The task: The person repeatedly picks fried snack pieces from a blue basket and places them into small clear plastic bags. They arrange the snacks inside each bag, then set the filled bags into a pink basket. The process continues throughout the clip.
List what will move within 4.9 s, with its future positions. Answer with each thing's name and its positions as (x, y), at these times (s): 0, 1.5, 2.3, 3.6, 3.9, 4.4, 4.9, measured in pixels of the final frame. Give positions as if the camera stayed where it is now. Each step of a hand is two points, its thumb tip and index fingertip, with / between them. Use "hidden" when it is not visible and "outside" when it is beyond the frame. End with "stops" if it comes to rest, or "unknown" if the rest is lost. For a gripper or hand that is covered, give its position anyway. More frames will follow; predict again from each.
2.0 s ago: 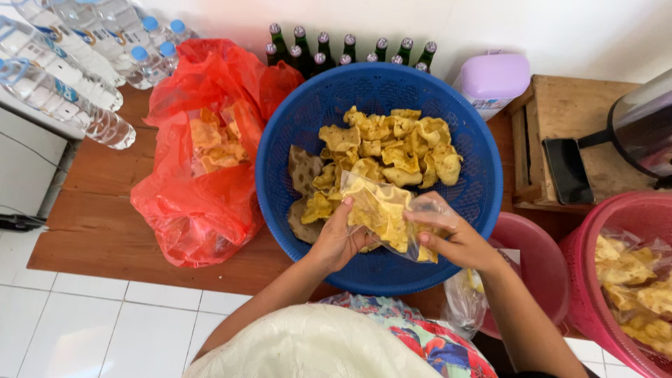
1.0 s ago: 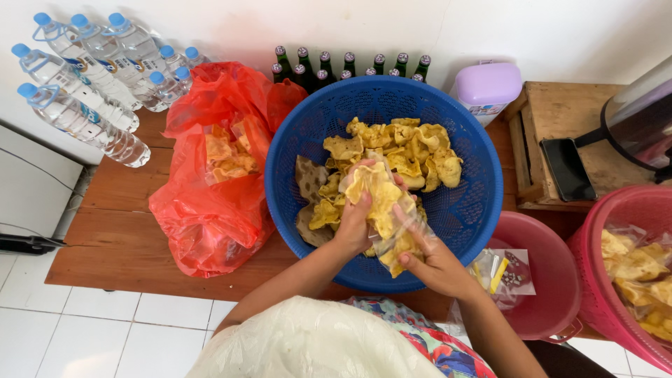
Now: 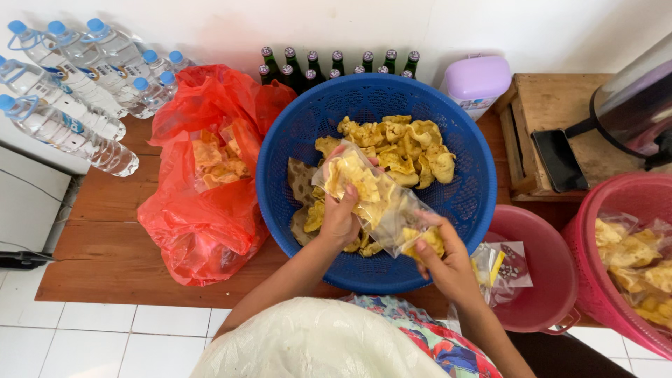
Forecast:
clear plastic bag full of crackers: (378, 204) (381, 210) (398, 216) (405, 255) (397, 259) (410, 253) (411, 235)
left hand: (352, 186)/(345, 148) (380, 204)/(379, 179) (399, 218)/(397, 193) (403, 223)/(400, 223) (416, 225)/(409, 225) (425, 237)/(427, 221) (418, 230)/(429, 221)
right hand: (418, 242)/(417, 214) (419, 238)/(418, 226) (436, 230)/(443, 226) (423, 245)/(426, 223) (424, 248)/(429, 241) (426, 250)/(431, 248) (456, 232)/(457, 222)

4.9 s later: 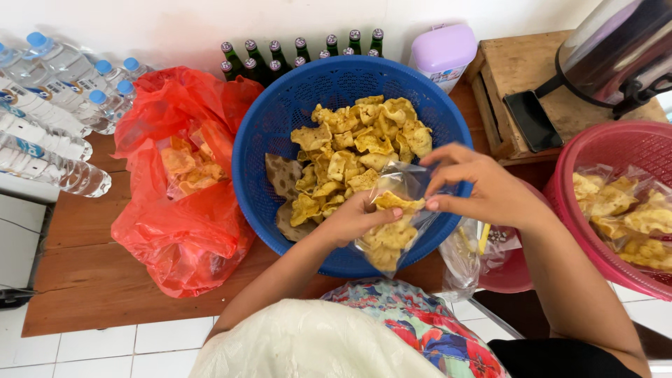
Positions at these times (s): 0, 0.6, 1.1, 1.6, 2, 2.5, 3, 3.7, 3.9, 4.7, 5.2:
clear plastic bag full of crackers: (393, 218) (414, 210) (653, 225) outside stops
small clear plastic bag: hidden hidden hidden hidden hidden hidden (485, 241) (431, 216) (439, 218) (423, 227) (404, 244)
left hand: (400, 212)/(410, 203) (427, 172)/(434, 170) (399, 176)/(406, 169) (386, 187)/(392, 181) (379, 196)/(385, 192) (387, 201)/(394, 197) (449, 253)/(457, 243) (430, 242)/(427, 236) (437, 256)/(429, 237) (389, 248)/(400, 237) (391, 245)/(392, 244)
right hand: (435, 210)/(435, 200) (443, 187)/(448, 183) outside (560, 236)/(564, 239) (460, 253)/(463, 244) (455, 252)/(453, 246) (500, 243)/(498, 241) (440, 243)/(439, 245) (437, 244)/(437, 244) (445, 231)/(449, 234) (414, 273)/(420, 259)

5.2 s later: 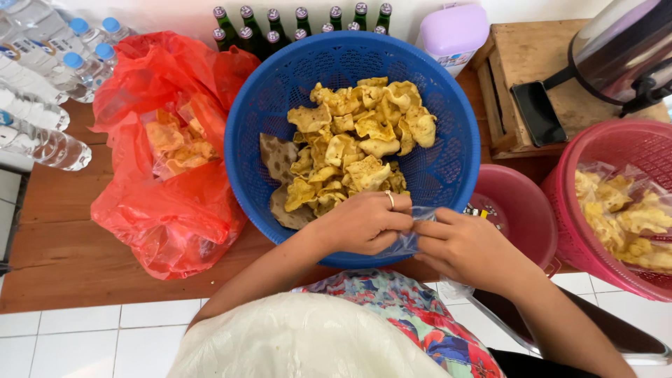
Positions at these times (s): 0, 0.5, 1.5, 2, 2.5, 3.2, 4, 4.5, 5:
small clear plastic bag: (410, 231) (409, 256) (318, 189) (312, 191) (354, 191) (376, 199) (372, 192) (363, 224) (359, 222)
large yellow fried cracker: hidden (366, 174) (366, 174) (379, 160) (431, 169) (425, 200) (418, 183) (405, 191) (404, 194)
left hand: (397, 232)/(397, 231) (408, 245)/(410, 246) (327, 213)/(324, 163) (325, 219)/(317, 156) (351, 221)/(346, 158) (371, 228)/(373, 166) (385, 219)/(365, 163) (372, 192)/(385, 193) (369, 180)/(367, 184)
right hand: (418, 261)/(425, 247) (402, 272)/(405, 255) (388, 157)/(400, 152) (398, 178)/(391, 154) (460, 181)/(454, 154) (433, 209)/(418, 175) (433, 183)/(415, 157) (422, 190)/(399, 167) (415, 194)/(396, 170)

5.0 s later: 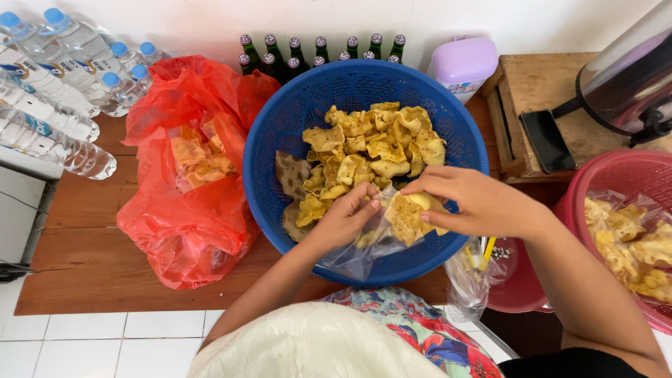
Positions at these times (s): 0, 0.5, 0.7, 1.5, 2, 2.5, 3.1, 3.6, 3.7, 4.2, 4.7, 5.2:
small clear plastic bag: (368, 242) (365, 238) (363, 254) (346, 245) (350, 245) (349, 245) (348, 245) (345, 244) (344, 242) (343, 243) (358, 260) (371, 260)
large yellow fried cracker: (413, 216) (410, 206) (403, 210) (378, 200) (378, 199) (376, 198) (374, 197) (376, 200) (377, 202) (370, 202) (384, 215) (381, 212)
left hand: (378, 202)/(376, 206) (381, 191)/(379, 194) (384, 198)/(388, 188) (374, 192)/(371, 185) (373, 195)/(371, 188) (374, 190)/(374, 184) (371, 194)/(371, 185) (372, 195)/(371, 186) (371, 194)/(368, 184) (369, 190)/(363, 180) (368, 193)/(380, 184) (357, 189)/(368, 186)
right hand: (423, 217)/(405, 193) (423, 204)/(403, 178) (416, 198)/(396, 172) (388, 196)/(382, 187) (378, 210)/(382, 183) (381, 193)/(383, 183) (378, 192)/(380, 189) (386, 189)/(382, 186) (389, 186)/(385, 185) (398, 184)/(404, 166) (394, 198)/(395, 193) (386, 210)/(391, 198)

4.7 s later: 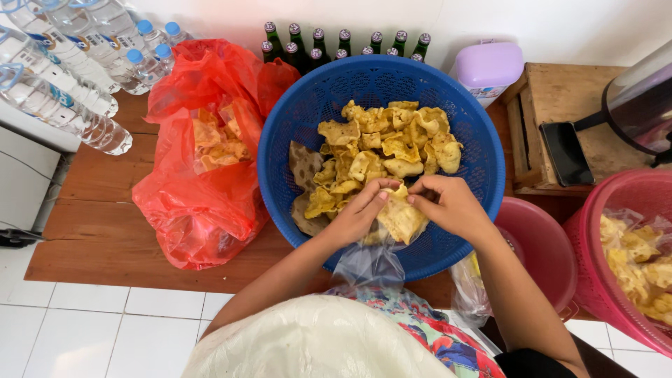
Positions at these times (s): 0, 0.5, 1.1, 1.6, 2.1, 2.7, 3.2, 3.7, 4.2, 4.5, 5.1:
small clear plastic bag: (372, 258) (384, 259) (399, 260) (402, 253) (404, 230) (383, 223) (356, 223) (347, 221) (379, 189) (371, 188) (365, 184)
large yellow fried cracker: (400, 215) (399, 212) (404, 229) (403, 229) (414, 218) (378, 228) (351, 229) (346, 224) (363, 210) (349, 202) (339, 197)
left hand: (386, 192)/(399, 184) (375, 187)/(387, 184) (389, 210)/(386, 211) (390, 199)/(387, 201) (412, 175)/(412, 176) (443, 174)/(441, 172) (384, 213)/(386, 179) (335, 214)/(341, 187) (340, 190)/(331, 173) (339, 195)/(337, 177) (326, 184)/(332, 177)
right hand: (412, 199)/(413, 194) (405, 210)/(411, 198) (413, 217)/(416, 213) (424, 213)/(429, 211) (439, 204)/(447, 204) (424, 227)/(427, 200) (411, 213)/(407, 200) (358, 224)/(356, 188) (409, 182)/(408, 178) (409, 190)/(406, 177) (428, 199)/(425, 189)

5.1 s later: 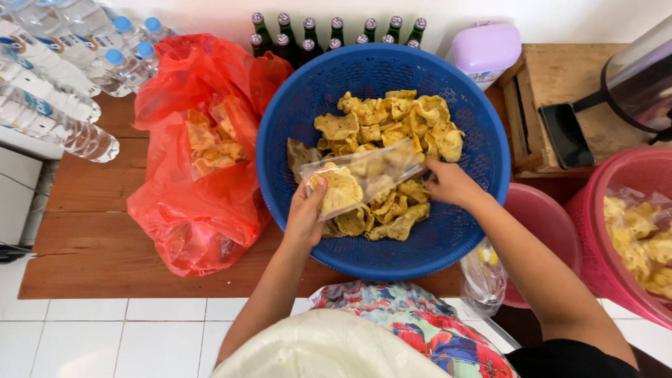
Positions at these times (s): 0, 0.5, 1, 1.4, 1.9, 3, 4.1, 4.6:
small clear plastic bag: (362, 176) (361, 170) (364, 171) (363, 171) (368, 178) (377, 187) (368, 186) (361, 181)
small yellow fried cracker: hidden hidden hidden (405, 215) (464, 149) (399, 180) (363, 185) (356, 178)
left hand: (323, 179)/(328, 171) (329, 187)/(304, 160) (336, 185)/(326, 159) (333, 187)/(323, 162) (338, 190)/(331, 164) (353, 201)/(343, 168) (355, 206)/(326, 157) (339, 190)/(326, 162)
right hand: (427, 187)/(423, 176) (414, 222)/(406, 214) (403, 229)/(393, 220) (405, 220)/(401, 219) (485, 151)/(485, 141) (417, 173)/(427, 166) (397, 194)/(381, 179) (390, 211)/(381, 179)

